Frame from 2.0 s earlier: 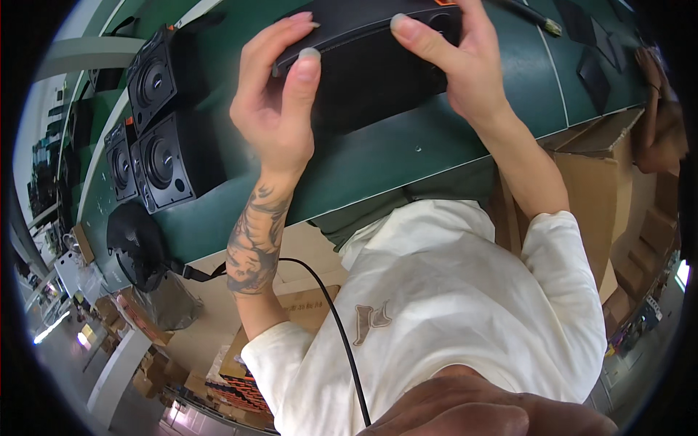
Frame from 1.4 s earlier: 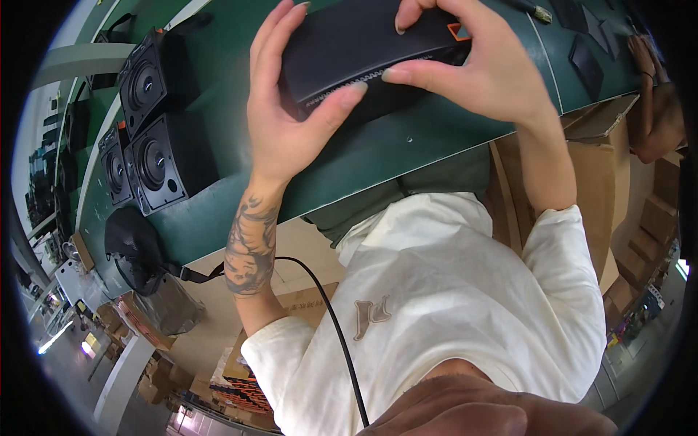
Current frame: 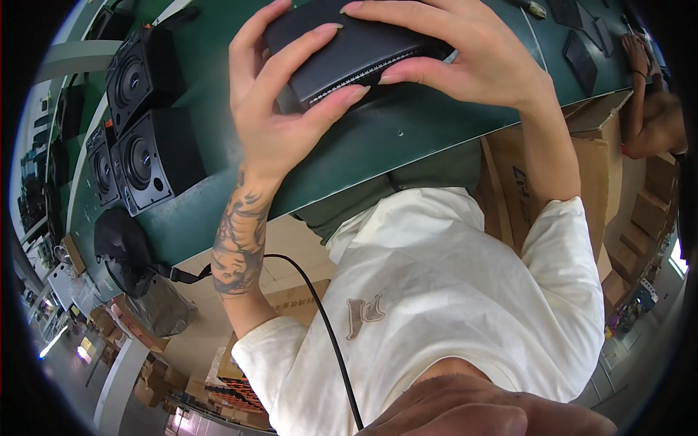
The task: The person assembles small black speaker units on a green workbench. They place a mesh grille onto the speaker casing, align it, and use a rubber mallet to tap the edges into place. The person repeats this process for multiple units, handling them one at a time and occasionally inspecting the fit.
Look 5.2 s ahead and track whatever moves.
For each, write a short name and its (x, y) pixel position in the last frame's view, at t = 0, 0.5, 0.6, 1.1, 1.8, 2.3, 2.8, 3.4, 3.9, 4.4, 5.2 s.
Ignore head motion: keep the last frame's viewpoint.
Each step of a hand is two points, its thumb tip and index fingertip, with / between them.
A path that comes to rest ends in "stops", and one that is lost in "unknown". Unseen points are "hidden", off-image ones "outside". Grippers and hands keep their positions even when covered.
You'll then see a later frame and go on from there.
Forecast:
black speaker with mesh grille: (351, 52) (342, 51) (341, 56) (359, 46) (344, 28) (352, 34) (351, 45) (342, 47) (345, 40) (346, 46) (328, 53)
left hand: (350, 84)/(327, 27) (252, 23)/(276, 36) (246, 33)/(264, 41) (265, 28)/(306, 65) (385, 99)/(386, 100) (312, 34)/outside (313, 48)/outside (304, 31)/outside (309, 29)/outside (314, 28)/outside (333, 36)/outside
right hand: (394, 71)/(360, 3) (362, 23)/outside (387, 73)/(362, 7) (396, 20)/outside (308, 1)/outside (391, 54)/outside (385, 52)/outside (396, 40)/outside (399, 18)/outside (389, 17)/outside (371, 28)/outside

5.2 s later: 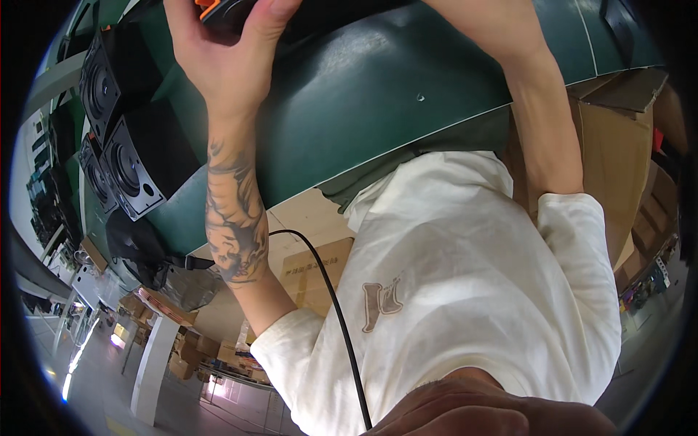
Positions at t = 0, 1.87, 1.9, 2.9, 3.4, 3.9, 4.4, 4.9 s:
black speaker with mesh grille: (305, 9) outside outside outside stops
left hand: outside outside outside (326, 26)/outside (324, 25)/outside (329, 21)/outside (317, 27)/outside (328, 26)/outside

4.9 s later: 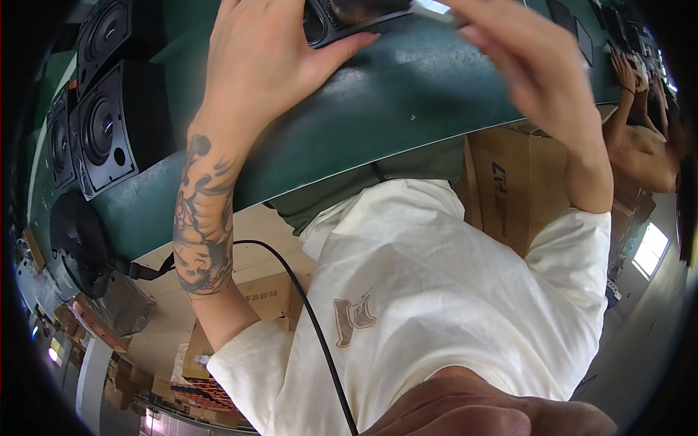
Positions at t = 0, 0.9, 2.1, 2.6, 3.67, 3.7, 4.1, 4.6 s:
black speaker with mesh grille: (333, 13) (333, 13) (333, 13) outside hidden hidden hidden hidden
rubber mallet with yellow tip: (436, 9) outside (507, 11) (513, 26) stops
left hand: (354, 37)/outside (349, 36)/(380, 14) outside (412, 20)/outside outside outside outside outside
right hand: (476, 34)/outside outside (506, 11)/(505, 4) (478, 63)/(468, 49) unknown

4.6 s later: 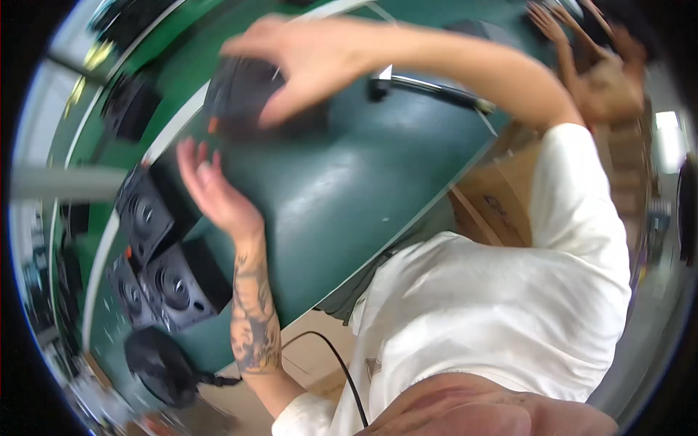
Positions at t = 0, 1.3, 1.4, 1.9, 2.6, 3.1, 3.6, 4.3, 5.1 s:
black speaker casing: (262, 98) (298, 176) (306, 175) (320, 174) (312, 183) (328, 182) (331, 177) (323, 191) (301, 165)
black mesh grille: (467, 29) (453, 66) (455, 62) (304, 232) (275, 224) (296, 210) (304, 204) (340, 198) (330, 164)
left hand: (204, 166)/(183, 144) (250, 155)/(236, 129) (254, 153)/(239, 127) (263, 188)/(278, 196) (293, 182)/(291, 210) (263, 156)/(289, 205) (279, 171)/(299, 214) (296, 163)/(257, 132) (271, 174)/(242, 153)
right hand: (270, 121)/(230, 51) (455, 82)/(434, 33) (454, 76)/(433, 24) (361, 204)/(306, 179) (358, 209)/(303, 184) (363, 178)/(316, 172) (384, 179)/(349, 153) (355, 195)/(354, 110) (340, 182)/(344, 106)

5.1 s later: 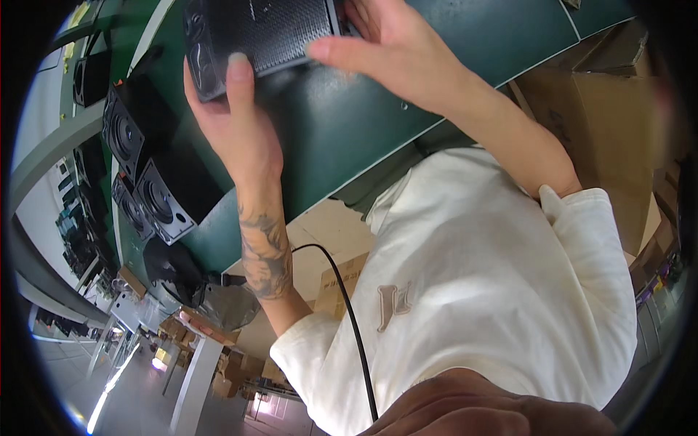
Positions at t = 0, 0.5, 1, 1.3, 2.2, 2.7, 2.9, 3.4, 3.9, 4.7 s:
black speaker casing: (267, 38) (282, 23) (281, 24) (283, 35) (279, 39) (281, 42) (270, 32) (273, 33) (286, 43) (267, 34)
black mesh grille: (278, 28) (301, 20) (310, 34) (314, 44) (292, 35) (298, 41) (292, 35) (268, 8) (294, 30) (283, 26)
left hand: (229, 59)/(201, 45) (285, 68)/(163, 56) (250, 68)/(168, 51) (259, 60)/(162, 54) (274, 50)/(181, 30) (242, 41)/(176, 34) (245, 53)/(166, 43) (209, 39)/(185, 32) (236, 24)/(207, 3) (253, 44)/(220, 19)
right hand: (317, 52)/outside (386, 43)/outside outside outside outside outside outside outside outside (335, 3)/outside

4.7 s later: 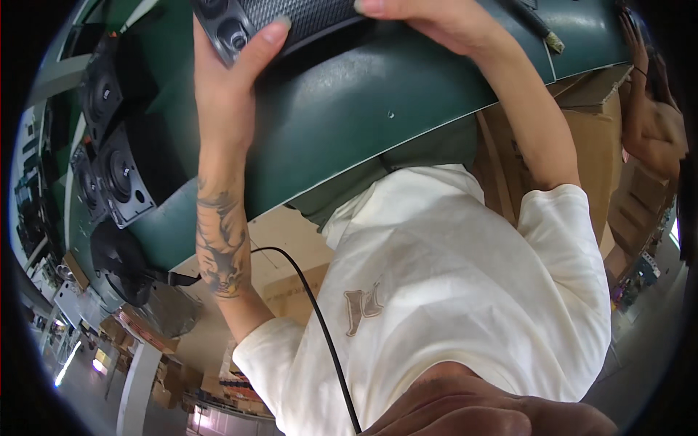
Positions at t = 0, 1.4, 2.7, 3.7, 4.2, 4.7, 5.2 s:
rubber mallet with yellow tip: (523, 13) outside outside outside outside outside outside
left hand: (273, 25)/outside (294, 54)/(304, 9) (306, 70)/(326, 39) (293, 81)/(323, 42) (233, 61)/(203, 7) (236, 58)/(202, 9) (213, 62)/(192, 18)
right hand: (364, 8)/outside outside outside outside (382, 14)/outside (376, 3)/outside outside

